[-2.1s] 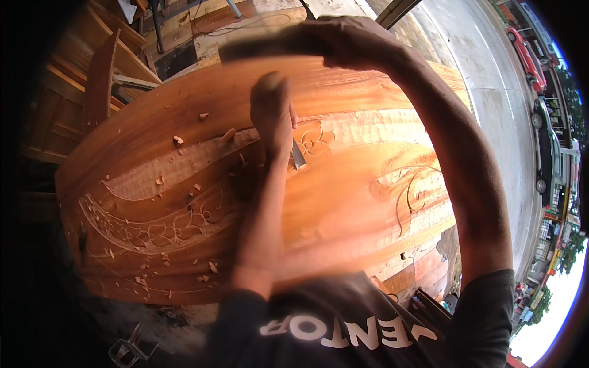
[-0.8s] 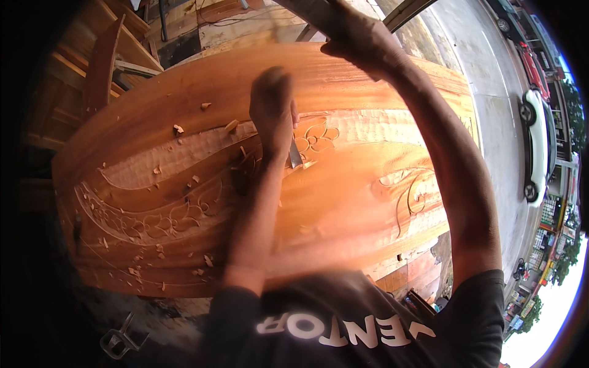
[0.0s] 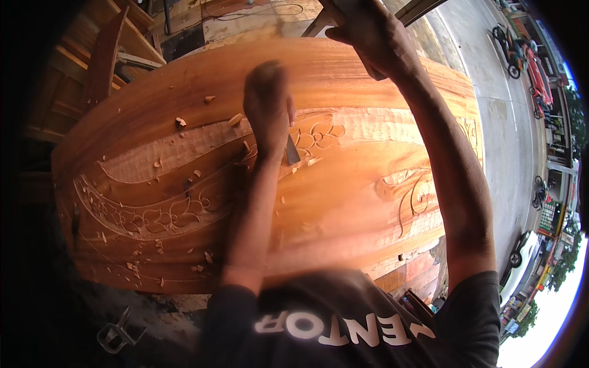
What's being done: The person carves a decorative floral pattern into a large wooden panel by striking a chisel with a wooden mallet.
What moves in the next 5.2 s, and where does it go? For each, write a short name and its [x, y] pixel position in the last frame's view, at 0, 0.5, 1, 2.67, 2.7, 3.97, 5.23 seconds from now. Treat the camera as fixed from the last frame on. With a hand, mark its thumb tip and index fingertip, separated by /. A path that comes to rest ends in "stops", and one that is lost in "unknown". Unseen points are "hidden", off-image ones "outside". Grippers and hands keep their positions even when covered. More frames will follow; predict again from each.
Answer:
wood-handled steel chisel: [290, 145] [291, 150] [281, 149] [273, 159] [275, 158] [235, 144] [349, 242]
dark wooden block mallet: [345, 18] [289, 55] [318, 13] [270, 24] [281, 10] [273, 77] [416, 167]
left hand: [285, 70]/[283, 74] [295, 77]/[291, 77] [270, 72]/[269, 75] [264, 81]/[266, 84] [264, 81]/[265, 84] [253, 124]/[242, 109] [366, 255]/[386, 240]
right hand: [331, 43]/outside [335, 69]/[299, 33] [314, 49]/outside [305, 51]/[276, 13] [306, 55]/[273, 20] [312, 105]/[289, 58] [378, 189]/[400, 183]

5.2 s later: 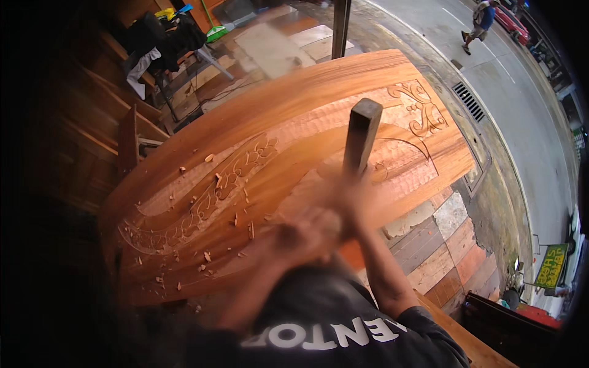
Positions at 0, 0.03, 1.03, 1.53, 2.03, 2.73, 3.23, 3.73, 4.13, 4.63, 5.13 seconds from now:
wood-handled steel chisel: [299, 223] [296, 224] [264, 182] [268, 183] [268, 184] [265, 184] [261, 179] [271, 177] [272, 179] [271, 174] [278, 164]
dark wooden block mallet: [359, 147] [361, 144] [361, 293] [286, 245] [268, 261] [269, 267] [269, 239] [300, 251] [291, 234] [292, 229] [322, 253]
left hand: [329, 236]/[332, 212] [329, 236]/[336, 211] [298, 209]/[299, 204] [289, 222]/[288, 219] [284, 220]/[281, 218] [278, 219]/[274, 217] [273, 213]/[271, 208] [300, 209]/[298, 204] [298, 207]/[291, 205] [298, 209]/[291, 203] [318, 196]/[319, 189]
right hand: [331, 180]/[353, 167] [332, 181]/[353, 169] [332, 264]/[349, 254] [315, 232]/[310, 223] [302, 240]/[294, 235] [301, 242]/[286, 234] [304, 229]/[294, 217] [325, 239]/[328, 229] [327, 220]/[318, 211] [329, 216]/[318, 204] [338, 222]/[345, 216]

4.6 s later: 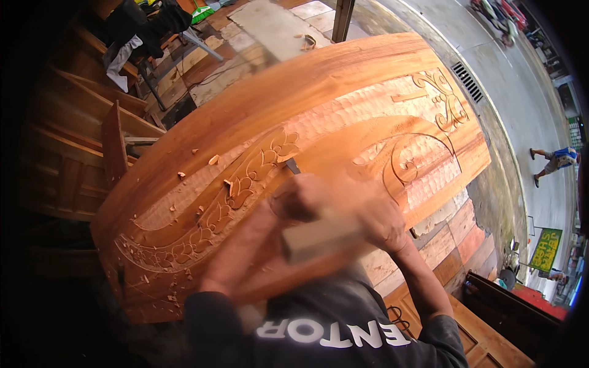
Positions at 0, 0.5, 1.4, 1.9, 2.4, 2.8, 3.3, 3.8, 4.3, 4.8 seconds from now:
wood-handled steel chisel: [297, 173] [312, 165] [302, 168] [305, 168] [304, 171] [295, 170] [297, 179] [296, 176] [299, 176] [300, 173]
dark wooden block mallet: [327, 237] [365, 264] [332, 238] [371, 281] [336, 246] [341, 254] [375, 255] [378, 206] [394, 221] [370, 210]
left hand: [331, 213]/[324, 207] [362, 203]/[364, 195] [339, 198]/[331, 198] [350, 202]/[345, 195] [340, 203]/[335, 203] [335, 202]/[324, 202] [343, 202]/[341, 198] [336, 203]/[335, 202] [339, 198]/[336, 198] [344, 196]/[339, 195]
right hand: [365, 220]/[358, 209] [377, 228]/[391, 225] [368, 214]/[363, 209] [370, 226]/[388, 227] [369, 220]/[364, 214] [370, 221]/[365, 215] [367, 232]/[386, 216] [341, 243]/[372, 229] [344, 242]/[364, 236] [330, 238]/[348, 230]

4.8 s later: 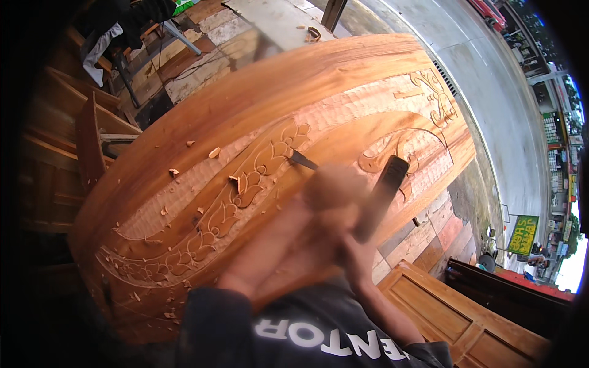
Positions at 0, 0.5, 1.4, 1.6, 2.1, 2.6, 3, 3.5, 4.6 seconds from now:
wood-handled steel chisel: [313, 166] [308, 166] [309, 158] [306, 158] [314, 156] [308, 142] [302, 188] [203, 256] [182, 281]
dark wooden block mallet: [380, 200] [394, 212] [433, 191] [383, 175] [410, 166] [379, 108] [387, 130] [410, 128] [409, 128]
left hand: [358, 187]/[355, 186] [353, 190]/[347, 188] [367, 167]/[355, 165] [362, 167]/[352, 163] [361, 150]/[362, 148] [337, 118]/[336, 106] [347, 167]/[348, 157] [221, 251]/[187, 236] [191, 254]/[170, 240]
right hand: [344, 231]/[359, 221] [340, 234]/[355, 227] [400, 213]/[414, 202] [360, 216]/[390, 181] [382, 203]/[409, 173] [387, 147]/[390, 105] [374, 171]/[388, 134] [383, 158]/[385, 150] [382, 148]/[398, 139]

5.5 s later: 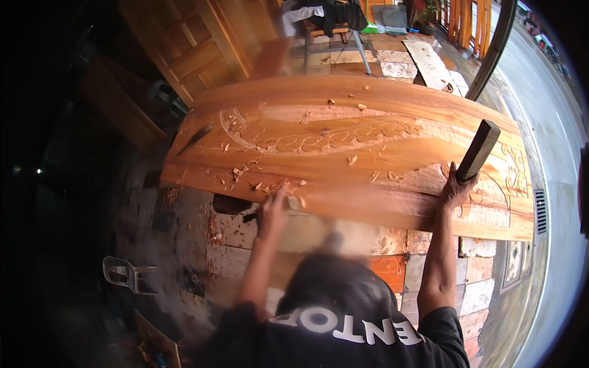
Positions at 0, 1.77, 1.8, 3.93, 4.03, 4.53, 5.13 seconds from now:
wood-handled steel chisel: [262, 212] [443, 194] [441, 192] [402, 152] [411, 150] [420, 138] [422, 127]
dark wooden block mallet: [476, 155] [461, 168] [461, 168] [475, 159] [475, 163] [464, 189] [470, 175]
left hand: [284, 208]/[284, 182] [403, 186]/[406, 167] [398, 179]/[398, 162] [421, 189]/[430, 178] [428, 185]/[435, 176] [435, 168]/[433, 164] [442, 155]/[440, 151]
right hand: [453, 164]/[477, 169] [439, 195]/[436, 194] [436, 194]/[433, 194] [469, 191]/[491, 182] [467, 192]/[487, 182] [434, 219]/[445, 220] [434, 203]/[445, 209]

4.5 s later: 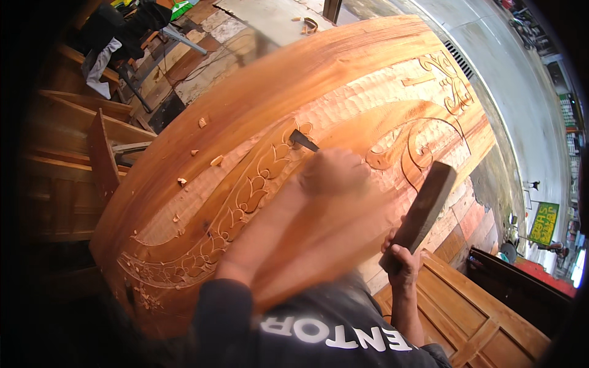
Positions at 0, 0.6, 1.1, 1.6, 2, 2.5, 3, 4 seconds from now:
wood-handled steel chisel: [315, 148] [309, 134] [315, 136] [314, 136] [304, 132] [309, 141] [307, 139] [307, 152]
dark wooden block mallet: [421, 216] [434, 233] [382, 196] [399, 196] [367, 181] [421, 219] [408, 210] [391, 203]
left hand: [358, 176]/[354, 176] [361, 160]/[356, 158] [365, 163]/[357, 162] [362, 164]/[354, 162] [357, 157]/[350, 155] [362, 164]/[354, 164] [366, 161]/[352, 160] [363, 173]/[355, 173]
right hand: [394, 246]/[401, 219] [387, 241]/[402, 232] [351, 217]/[393, 203] [338, 218]/[383, 200] [330, 218]/[383, 196] [381, 240]/[406, 227] [350, 223]/[390, 207] [347, 238]/[390, 214]

